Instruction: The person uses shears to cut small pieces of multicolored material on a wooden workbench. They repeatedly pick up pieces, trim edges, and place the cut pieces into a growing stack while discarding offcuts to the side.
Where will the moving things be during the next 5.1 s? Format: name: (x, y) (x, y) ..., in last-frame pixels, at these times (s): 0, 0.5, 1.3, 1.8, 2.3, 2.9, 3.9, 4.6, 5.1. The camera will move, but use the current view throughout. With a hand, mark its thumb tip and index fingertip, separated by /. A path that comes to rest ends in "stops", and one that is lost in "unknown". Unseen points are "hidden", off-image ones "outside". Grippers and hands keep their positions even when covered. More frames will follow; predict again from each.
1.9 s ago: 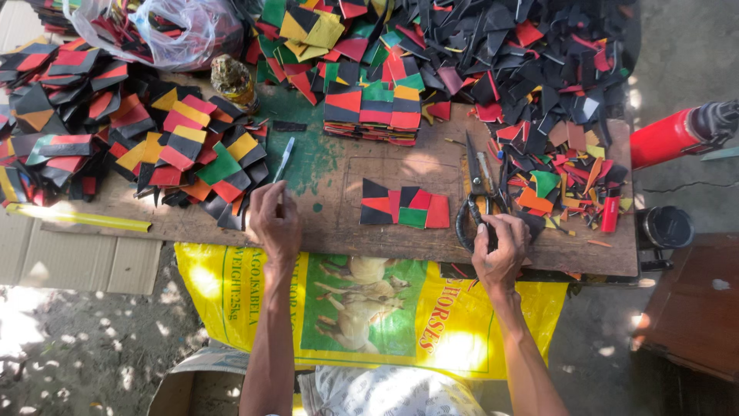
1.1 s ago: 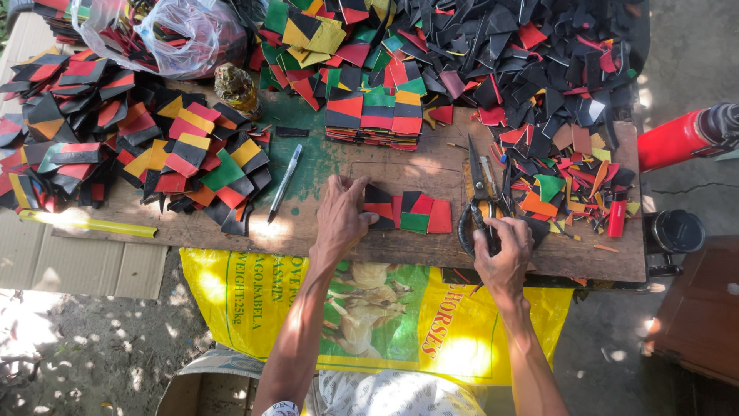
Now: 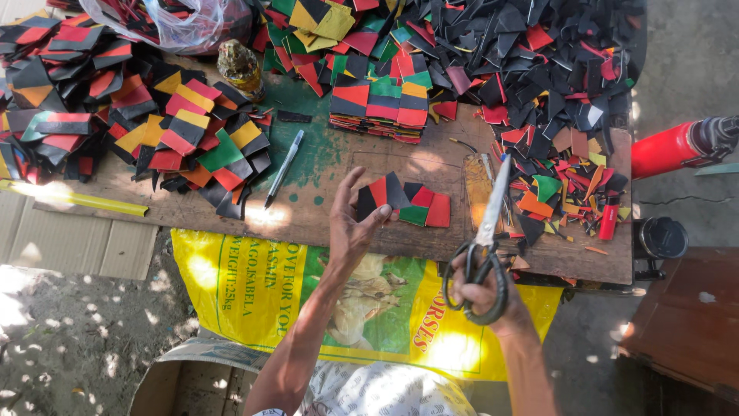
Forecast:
black-handled shears: (484, 240) (420, 283) (417, 272) (421, 272) (433, 270) (446, 271) (500, 224) (494, 258) (494, 258)
black patch with orange-red wedge: (380, 196) (383, 200) (392, 205) (397, 206) (392, 207) (367, 201) (356, 202) (370, 206) (357, 197)
left hand: (388, 208)/(363, 172) (389, 210)/(381, 193) (398, 217)/(398, 197) (405, 219)/(402, 194) (403, 217)/(402, 189) (378, 198)/(376, 173) (356, 204)/(348, 181) (361, 202)/(357, 174) (348, 181)/(344, 161)
right hand: (468, 293)/(460, 267) (394, 304)/(412, 298) (395, 283)/(408, 286) (408, 287)/(412, 291) (414, 284)/(418, 301) (430, 288)/(434, 304) (490, 261)/(506, 240) (390, 209)/(395, 187) (390, 194)/(398, 187)

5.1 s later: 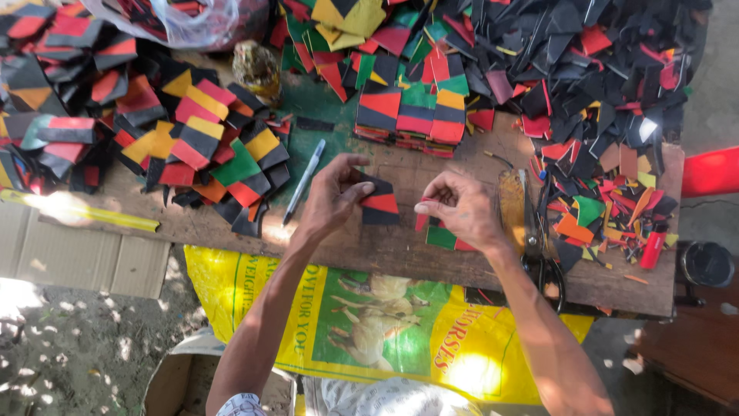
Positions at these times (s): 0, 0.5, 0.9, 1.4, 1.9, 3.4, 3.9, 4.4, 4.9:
black patch with orange-red wedge: (379, 202) (380, 138) (374, 101) (382, 85) (383, 90) (390, 97) stops
narrow red strip: (421, 216) (422, 184) (412, 123) (405, 90) (411, 100) stops
green, black and red square patch: (440, 235) (440, 235) (440, 235) (440, 235) (440, 235) (436, 113) (436, 111) (436, 109) (444, 110)
red rectangular piece: (465, 245) (465, 245) (465, 245) (465, 245) (465, 245) (507, 212) (472, 115) (464, 115) (463, 116)
left hand: (370, 186)/(367, 163) (366, 146)/(359, 87) (356, 97)/(354, 78) (377, 85)/(377, 60) (382, 97)/(379, 69) (440, 89)/(439, 81) (435, 84)/(437, 80) (433, 84)/(436, 79) (441, 131)/(447, 105)
right hand: (416, 204)/(425, 196) (426, 171)/(422, 160) (423, 112)/(422, 101) (413, 81)/(412, 72) (435, 72)/(434, 66) (506, 208)/(512, 182) (479, 105)/(482, 94) (468, 104)/(471, 94) (473, 95)/(476, 89)

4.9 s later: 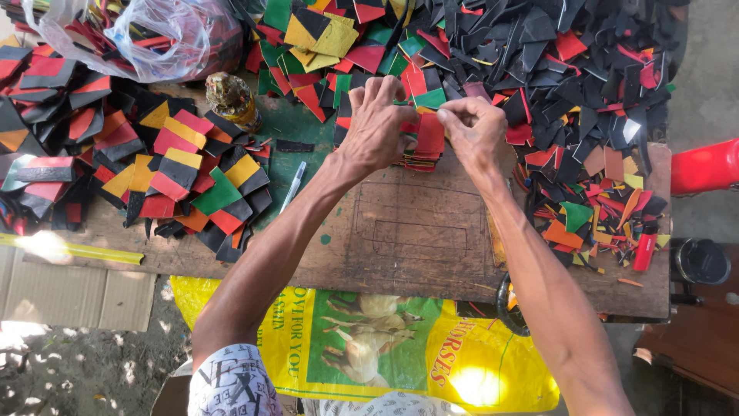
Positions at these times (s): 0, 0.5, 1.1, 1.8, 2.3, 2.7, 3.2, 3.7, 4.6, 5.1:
green, black and red square patch: (409, 132) (389, 123) stops
yellow, black and red striped patch: (176, 173) (176, 173) (176, 173) (176, 173) (176, 173) (176, 173) (176, 173) (176, 173) (195, 194) (352, 228)
notched green, red and black patch: (223, 201) (223, 201) (223, 201) (223, 201) (223, 201) (223, 201) (223, 201) (223, 201) (194, 178) (340, 203)
left hand: (412, 149)/(416, 123) (362, 161)/(373, 78) (368, 158)/(385, 87) (345, 155)/(355, 82) (347, 154)/(356, 87) (347, 155)/(358, 86) (344, 154)/(349, 84) (199, 181)/(184, 169) (227, 203)/(177, 180) (332, 215)/(330, 209)
right hand: (441, 110)/(443, 105) (418, 167)/(432, 104) (402, 165)/(418, 100) (375, 155)/(364, 95) (385, 156)/(384, 85) (381, 155)/(388, 84) (424, 157)/(432, 108) (423, 217)/(425, 206) (411, 237)/(409, 224) (413, 230)/(411, 218)

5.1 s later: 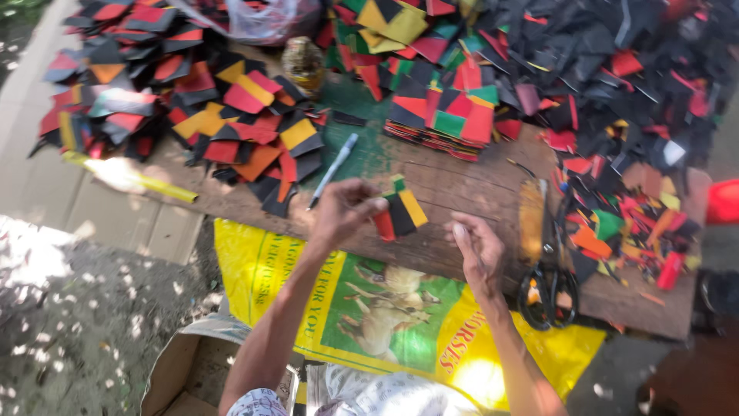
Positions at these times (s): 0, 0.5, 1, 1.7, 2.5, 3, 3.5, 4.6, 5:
yellow, black and red striped patch: (400, 215) (486, 246) (486, 246) (495, 245) (438, 234) (413, 213) (413, 217) (414, 218) (421, 222)
notched green, red and black patch: (396, 186) (460, 219) (460, 219) (460, 219) (460, 219) (460, 219) (460, 219) (460, 216) (459, 224)
left hand: (383, 200)/(381, 195) (443, 206)/(438, 168) (439, 247)/(444, 193) (440, 243)/(437, 195) (414, 220)/(412, 206) (362, 181)/(365, 170) (400, 207)/(396, 197) (399, 221)/(398, 211) (398, 219)/(400, 215)
right hand: (455, 229)/(453, 217) (530, 246)/(531, 236) (492, 259)/(509, 236) (510, 249)/(515, 238) (460, 254)/(458, 247) (482, 246)/(485, 241) (481, 248)/(483, 243) (442, 241)/(446, 230) (459, 243)/(463, 227)

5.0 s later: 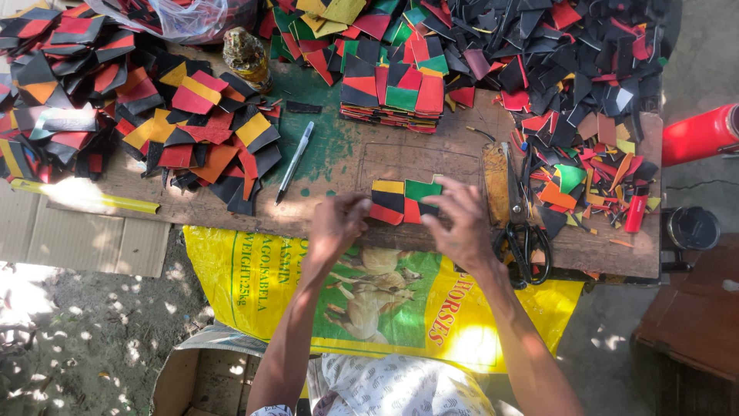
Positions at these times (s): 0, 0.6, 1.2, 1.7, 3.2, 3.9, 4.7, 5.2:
black-handled shears: (517, 213) (518, 213) (493, 252) (448, 213) (414, 273) (416, 274) stops
yellow, black and red striped patch: (387, 202) (386, 202) (391, 207) (401, 215) (389, 197) (392, 201) stops
left hand: (364, 202)/(366, 198) (375, 201)/(361, 175) (386, 209)/(369, 182) (395, 219)/(388, 204) (406, 219)/(391, 181) (409, 221)/(394, 184) (410, 221)/(396, 183) (408, 212)/(398, 184)
right hand: (427, 219)/(428, 202) (513, 263)/(537, 232) (459, 284)/(463, 284) (421, 241)/(423, 239) (393, 287)/(405, 287) (401, 290)/(408, 292) (406, 296)/(412, 295) (405, 289)/(411, 297)

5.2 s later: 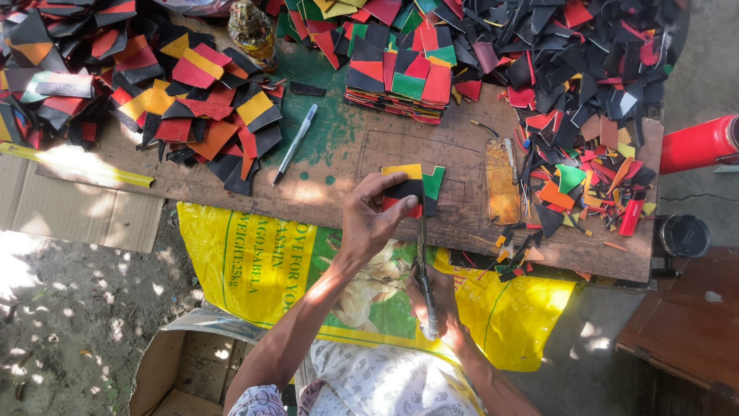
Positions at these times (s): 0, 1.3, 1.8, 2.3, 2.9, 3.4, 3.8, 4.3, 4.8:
black-handled shears: (423, 266) (429, 277) (429, 276) (429, 273) (498, 205) (499, 197) stops
yellow, black and red striped patch: (403, 190) (416, 214) (416, 214) (422, 213) (392, 190) (389, 187) stops
notched green, red and black patch: (432, 188) (432, 188) (432, 188) (432, 188) (432, 188) (432, 188) (424, 189) (424, 184) (414, 192)
left hand: (416, 202)/(408, 174) (425, 226)/(421, 190) (425, 227)/(420, 191) (428, 227)/(426, 192) (391, 188)/(392, 166) (383, 215)/(384, 159) (387, 210)/(385, 162) (377, 197)/(368, 167) (358, 189)/(351, 175)
right hand: (406, 280)/(412, 288) (413, 288)/(416, 280) (412, 283)/(418, 285) (408, 275)/(411, 283) (480, 234)/(512, 215) (427, 224)/(434, 187) (416, 219)/(426, 172) (445, 184)/(447, 176) (514, 187)/(517, 183)

